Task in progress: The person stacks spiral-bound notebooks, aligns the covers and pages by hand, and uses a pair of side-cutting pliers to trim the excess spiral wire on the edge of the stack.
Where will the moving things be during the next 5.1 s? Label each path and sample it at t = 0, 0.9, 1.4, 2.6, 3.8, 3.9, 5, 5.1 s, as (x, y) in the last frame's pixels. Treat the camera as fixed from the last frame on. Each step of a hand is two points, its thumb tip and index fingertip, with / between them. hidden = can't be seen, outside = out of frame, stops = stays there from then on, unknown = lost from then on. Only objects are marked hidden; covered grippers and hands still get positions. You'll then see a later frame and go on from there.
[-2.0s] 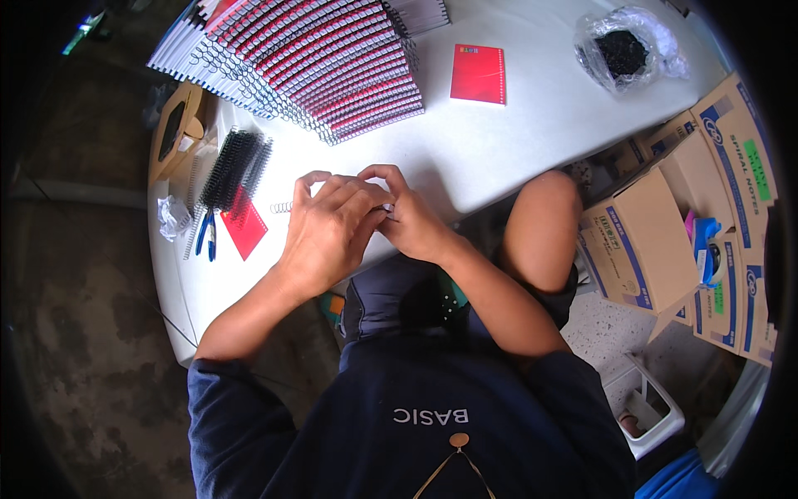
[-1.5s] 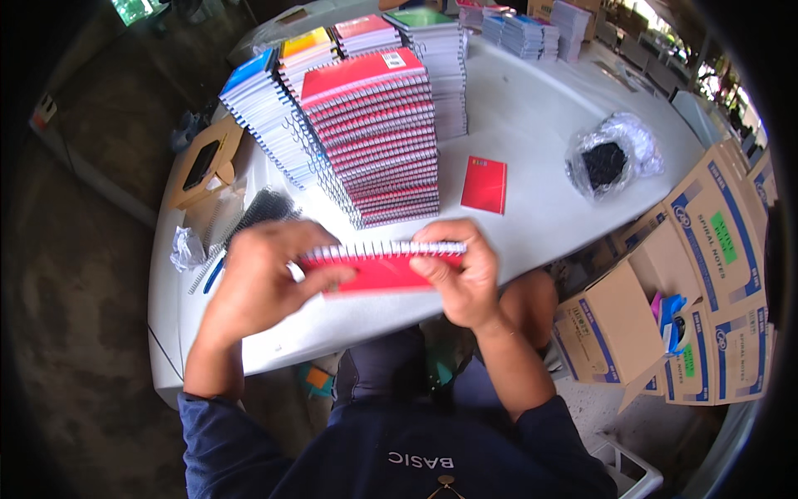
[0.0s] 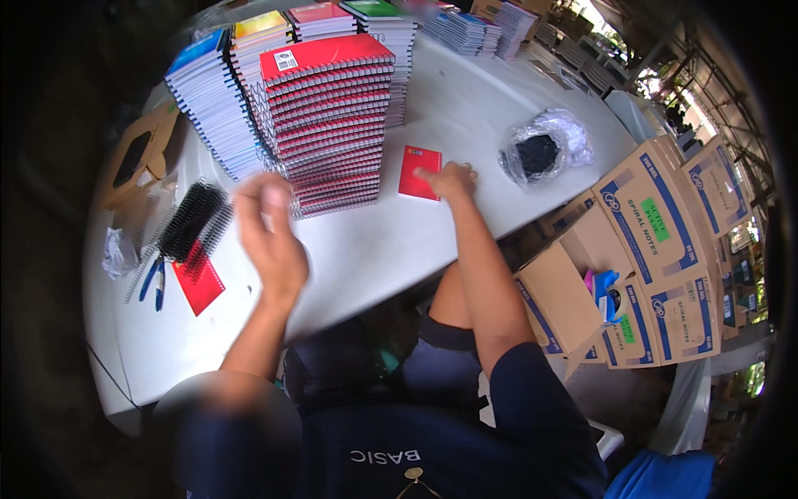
red spiral notebook: (420, 173) (415, 260) (308, 257) (322, 254) (316, 260) (313, 260) (311, 300) (311, 297)
black spiral wire coil: hidden hidden hidden hidden (266, 246) (267, 246) (247, 276) (258, 281)
left hand: (275, 189)/(277, 180) (420, 261)/(405, 223) (293, 263)/(293, 253) (210, 216)/(204, 215) (275, 253)/(271, 232) (270, 255)/(267, 237) (329, 345)/(282, 287) (341, 369)/(310, 309)
right hand: (424, 169)/(447, 165) (428, 279)/(462, 268) (323, 263)/(320, 227) (334, 255)/(323, 240) (332, 264)/(318, 247) (329, 265)/(315, 248) (320, 296)/(298, 281) (322, 293)/(300, 276)

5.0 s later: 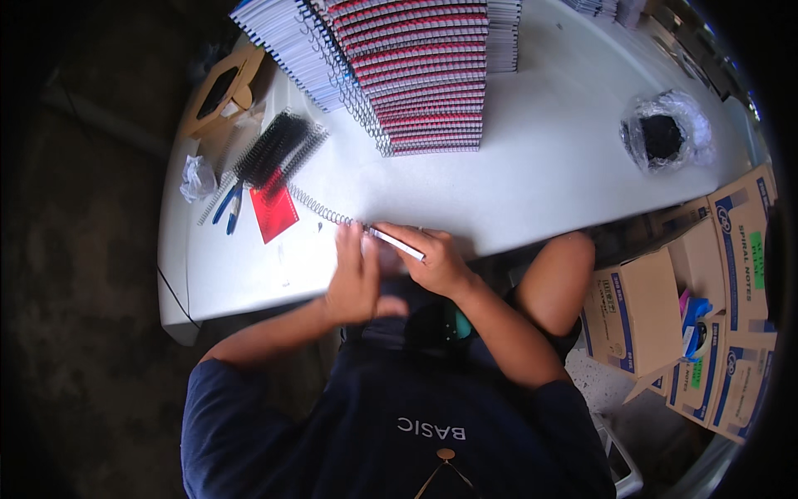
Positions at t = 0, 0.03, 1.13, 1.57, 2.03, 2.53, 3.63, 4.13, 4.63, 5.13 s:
red spiral notebook: (393, 245) (394, 242) (372, 218) (394, 218) (441, 183) outside (347, 2) (368, 8) (536, 40) (568, 40)
stack of red spiral notebooks: (418, 72) (418, 72) (418, 72) (418, 72) (418, 72) (418, 72) (382, 70) (394, 63) (527, 102) (544, 107)
black spiral wire coil: (322, 210) (336, 216) (358, 208) (383, 183) (433, 136) hidden hidden hidden hidden hidden
left hand: (398, 298)/(359, 227) (405, 326)/(385, 255) (417, 237)/(427, 214) (417, 233)/(415, 216) (355, 171)/(332, 117) outside (331, 98)/(368, 109) (359, 98)/(388, 98) (448, 103)/(464, 107) (414, 93)/(425, 98)
right hand: (401, 243)/(378, 222) (404, 240)/(380, 218) (400, 230)/(415, 173) (395, 232)/(415, 171) (489, 164)/(498, 129) outside (486, 87)/(455, 104) (482, 81)/(457, 93) (561, 157)/(543, 144) (564, 178)/(547, 165)

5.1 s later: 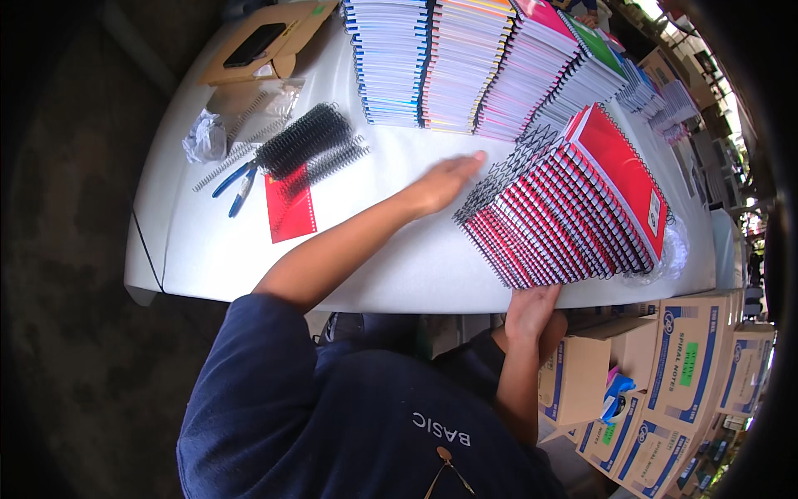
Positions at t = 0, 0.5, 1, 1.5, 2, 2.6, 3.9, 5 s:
blue-handled cutting pliers: (238, 183) (246, 189) (419, 257) (463, 267) (462, 261) (459, 256) (462, 261) (462, 264)
left hand: (480, 160)/(479, 159) (246, 205)/(228, 183) (410, 236)/(443, 252) (462, 245)/(483, 266) (461, 237)/(482, 264) (457, 232)/(477, 260) (462, 236)/(483, 265) (464, 232)/(487, 263)
right hand: (562, 277)/(550, 254) (479, 288)/(477, 268) (474, 229)/(477, 214) (468, 222)/(469, 206) (470, 219)/(469, 208) (471, 217)/(471, 212) (481, 211)/(473, 212) (488, 204)/(485, 201)

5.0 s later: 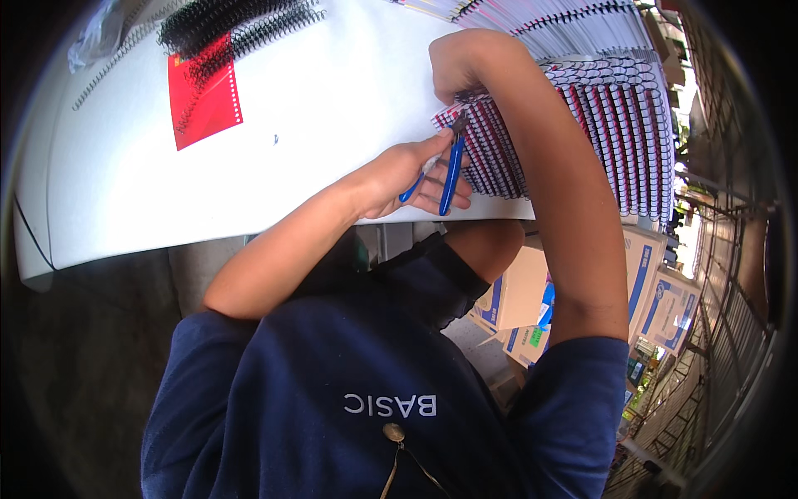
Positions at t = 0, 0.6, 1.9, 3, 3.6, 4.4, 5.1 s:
blue-handled cutting pliers: (443, 165) (450, 152) (469, 160) (501, 147) (499, 154) (516, 151) (534, 143)
bunch of black wire offcuts: hidden hidden hidden (524, 71) (537, 72) (560, 70) (584, 65)
left hand: (444, 124)/(465, 165) (443, 119)/(470, 161) (470, 125)/(487, 166) (483, 106)/(525, 161) (500, 108)/(522, 157) (516, 112)/(537, 165) (516, 95)/(554, 154)
right hand: (467, 95)/(460, 91) (474, 88)/(453, 89) (490, 90)/(468, 83) (514, 81)/(504, 65) (534, 82)/(534, 81) (549, 74)/(550, 69) (571, 88)/(569, 80)

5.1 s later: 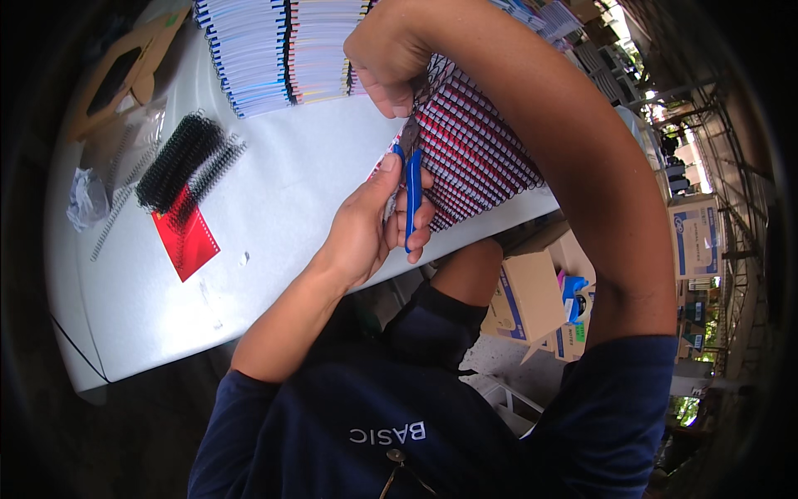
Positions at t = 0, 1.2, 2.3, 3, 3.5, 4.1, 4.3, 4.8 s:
blue-handled cutting pliers: (408, 181) (431, 173) (422, 168) (419, 153) (431, 155) (437, 164) (436, 157) (430, 150)
bunch of black wire offcuts: (420, 85) hidden hidden hidden hidden hidden hidden (361, 72)
left hand: (371, 154)/(432, 179) (407, 139)/(462, 164) (401, 126)/(459, 155) (392, 121)/(454, 150) (407, 104)/(473, 137) (415, 120)/(472, 150) (410, 116)/(470, 146) (399, 111)/(460, 145)
right hand: (417, 115)/(420, 106) (417, 88)/(422, 86) (400, 89)/(383, 78) (384, 86)/(375, 68) (369, 89)/(367, 65) (371, 87)/(376, 70) (362, 85)/(367, 71) (340, 81)/(342, 75)

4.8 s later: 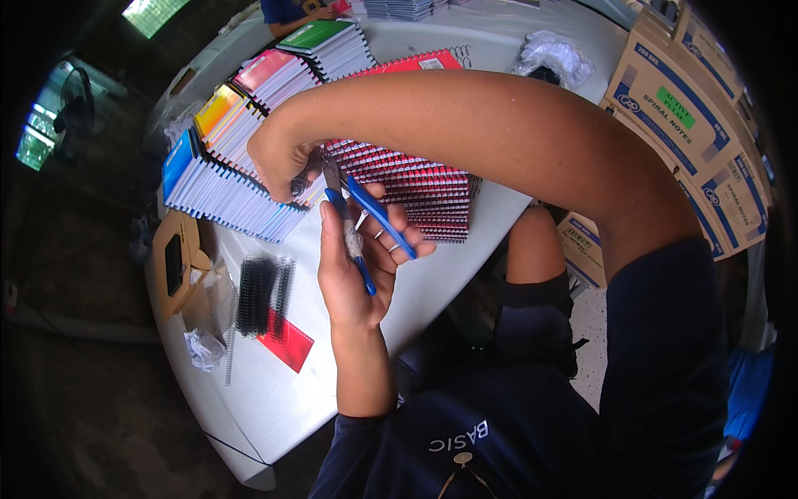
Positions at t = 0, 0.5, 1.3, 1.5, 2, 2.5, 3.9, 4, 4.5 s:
blue-handled cutting pliers: (357, 215) (360, 215) (378, 287) (377, 291) (376, 289) (367, 276) (364, 223) (356, 219) (362, 216)
bunch of black wire offcuts: (301, 183) (297, 181) (565, 54) hidden hidden hidden hidden hidden hidden
left hand: (315, 210)/(377, 190) (316, 208)/(380, 185) (355, 284)/(388, 272) (355, 289)/(385, 274) (356, 289)/(385, 274) (345, 275)/(384, 258) (319, 220)/(394, 194) (319, 218)/(389, 195) (326, 212)/(392, 192)
right hand: (291, 202)/(293, 194) (288, 200)/(299, 186) (562, 30)/(555, 30) (551, 64)/(550, 61) (544, 98)/(544, 90) (521, 89)/(526, 65) (393, 142)/(381, 119) (401, 139)/(380, 114) (390, 142)/(383, 121)

